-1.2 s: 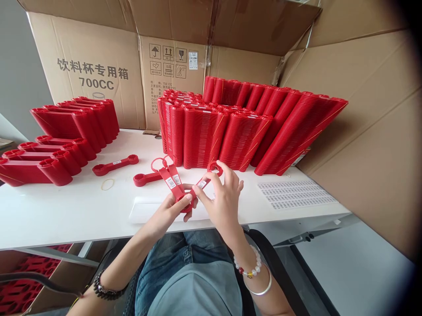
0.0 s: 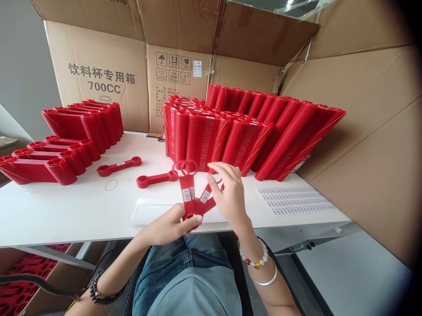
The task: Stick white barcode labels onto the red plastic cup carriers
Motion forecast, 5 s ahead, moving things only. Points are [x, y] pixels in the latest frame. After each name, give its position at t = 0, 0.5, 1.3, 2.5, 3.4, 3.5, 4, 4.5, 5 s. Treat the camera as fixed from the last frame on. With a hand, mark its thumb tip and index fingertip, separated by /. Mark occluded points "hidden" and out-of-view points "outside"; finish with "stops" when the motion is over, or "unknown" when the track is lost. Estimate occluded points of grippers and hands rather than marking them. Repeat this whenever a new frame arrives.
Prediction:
bunch of red plastic cup carriers: [194, 198] [197, 198] [206, 208] [199, 187] [199, 188] [198, 189] [199, 188] [207, 190] [218, 199]
white barcode label: hidden hidden hidden hidden hidden hidden [225, 168] [260, 157] [246, 166]
left hand: [205, 214]/[197, 225] [205, 216]/[199, 223] [209, 221]/[209, 224] [209, 187]/[207, 193] [207, 188]/[205, 193] [207, 187]/[205, 193] [207, 188]/[205, 193] [217, 193]/[215, 193] [226, 204]/[226, 204]
right hand: [210, 174]/[206, 165] [218, 170]/[217, 155] [211, 186]/[203, 164] [218, 198]/[214, 197] [226, 198]/[216, 177] [228, 197]/[218, 177] [231, 198]/[224, 170] [243, 186]/[258, 161] [237, 194]/[245, 168]

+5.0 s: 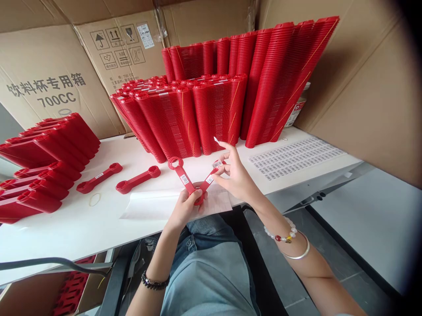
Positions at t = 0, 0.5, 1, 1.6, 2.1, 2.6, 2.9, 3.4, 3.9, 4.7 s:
bunch of red plastic cup carriers: [194, 186] [195, 186] [195, 185] [194, 185] [192, 184] [192, 184] [190, 183] [194, 185] [208, 196] [193, 185]
white barcode label: [216, 140] [214, 143] [211, 144] [211, 145] [204, 145] [234, 125] [224, 131] [253, 117] [261, 125] [214, 146]
left hand: [204, 188]/[208, 187] [203, 188]/[208, 186] [203, 188]/[208, 187] [203, 187]/[208, 186] [202, 186]/[206, 186] [199, 186]/[204, 184] [200, 186]/[203, 183] [205, 190]/[206, 185] [220, 210]/[222, 207] [203, 190]/[206, 189]
right hand: [214, 175]/[217, 143] [212, 177]/[214, 147] [213, 177]/[213, 148] [213, 177]/[212, 150] [206, 176]/[203, 149] [211, 161]/[229, 128] [203, 172]/[221, 134] [224, 156]/[248, 120] [216, 164]/[257, 130] [211, 176]/[213, 150]

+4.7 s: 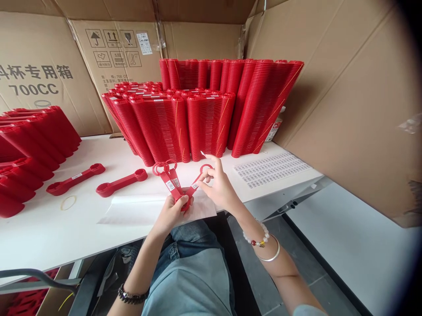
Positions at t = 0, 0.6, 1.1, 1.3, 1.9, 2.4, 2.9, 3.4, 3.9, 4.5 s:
white barcode label: [196, 185] [197, 188] [197, 188] [197, 184] [201, 166] [194, 189] [195, 189] [194, 186] [191, 181] [192, 188]
white barcode label: [203, 154] [204, 156] [204, 156] [200, 159] [211, 145] [199, 159] hidden hidden hidden hidden
right hand: [199, 182]/[202, 157] [201, 184]/[203, 157] [200, 184]/[202, 158] [194, 185]/[198, 161] [203, 171]/[211, 148] [201, 183]/[198, 160] [200, 182]/[195, 163] [192, 183]/[191, 165] [188, 180]/[190, 158] [195, 175]/[194, 157]

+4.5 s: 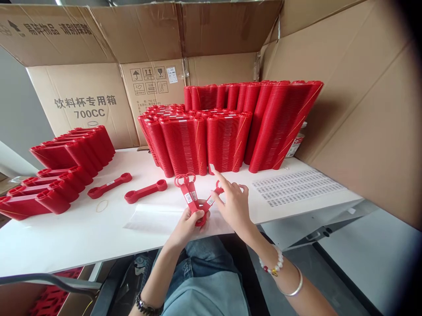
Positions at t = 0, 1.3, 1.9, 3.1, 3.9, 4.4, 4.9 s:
bunch of red plastic cup carriers: [196, 204] [193, 200] [194, 201] [206, 208] [209, 209] [208, 210] [208, 213]
white barcode label: [210, 201] [203, 193] [202, 195] [212, 206] [216, 208] [215, 209] hidden
white barcode label: hidden [231, 160] hidden hidden [233, 165] [228, 165] [220, 172]
left hand: [205, 208]/[207, 204] [197, 203]/[201, 204] [199, 205]/[202, 211] [215, 226]/[209, 234] [215, 229]/[209, 236] [217, 230]/[212, 234] [221, 229]/[226, 224]
right hand: [213, 188]/[213, 171] [226, 183]/[231, 164] [212, 195]/[213, 172] [220, 195]/[212, 173] [231, 188]/[233, 169] [226, 187]/[227, 169] [206, 203]/[219, 177]

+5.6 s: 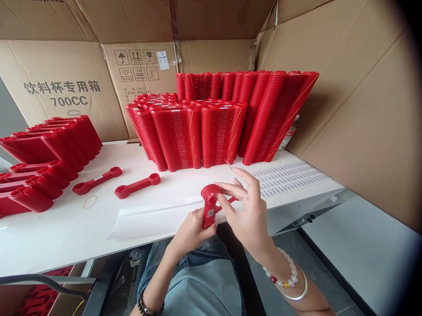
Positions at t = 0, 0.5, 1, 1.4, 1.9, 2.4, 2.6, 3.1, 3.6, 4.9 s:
bunch of red plastic cup carriers: [212, 211] [191, 196] [195, 198] [196, 199] [197, 199] [194, 197] [192, 196] [192, 197] [194, 198] [190, 193]
left hand: [214, 224]/[209, 225] [198, 200]/[200, 205] [205, 206]/[203, 214] [208, 207]/[207, 213] [208, 207]/[209, 211] [205, 205]/[205, 210] [203, 204]/[204, 207] [202, 205]/[205, 204] [204, 206]/[207, 204] [198, 200]/[200, 202]
right hand: [219, 192]/[229, 167] [209, 189]/[205, 191] [212, 187]/[213, 192] [211, 190]/[214, 195] [211, 190]/[213, 195] [203, 190]/[208, 190] [201, 188]/[206, 188] [199, 187]/[212, 164] [206, 180]/[213, 171] [229, 166]/[230, 156]

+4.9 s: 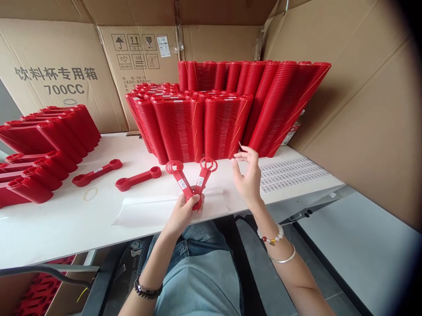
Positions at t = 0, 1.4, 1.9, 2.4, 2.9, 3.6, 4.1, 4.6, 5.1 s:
bunch of red plastic cup carriers: [192, 186] [196, 190] [195, 190] [195, 190] [195, 190] [193, 189] [193, 190] [193, 192] [196, 194]
white barcode label: hidden [215, 177] [211, 187] stops
left hand: [200, 193]/[202, 195] [207, 198]/[207, 198] [204, 197]/[205, 196] [205, 199]/[206, 197] [205, 199]/[206, 197] [203, 196]/[205, 193] [202, 198]/[203, 194] [205, 198]/[205, 196] [209, 202]/[207, 201]
right hand: [232, 160]/[233, 150] [219, 174]/[218, 175] [214, 182]/[216, 186] [212, 183]/[215, 187] [212, 183]/[215, 187] [206, 181]/[210, 184] [213, 175]/[210, 158] [213, 172]/[213, 164] [222, 169]/[223, 162]

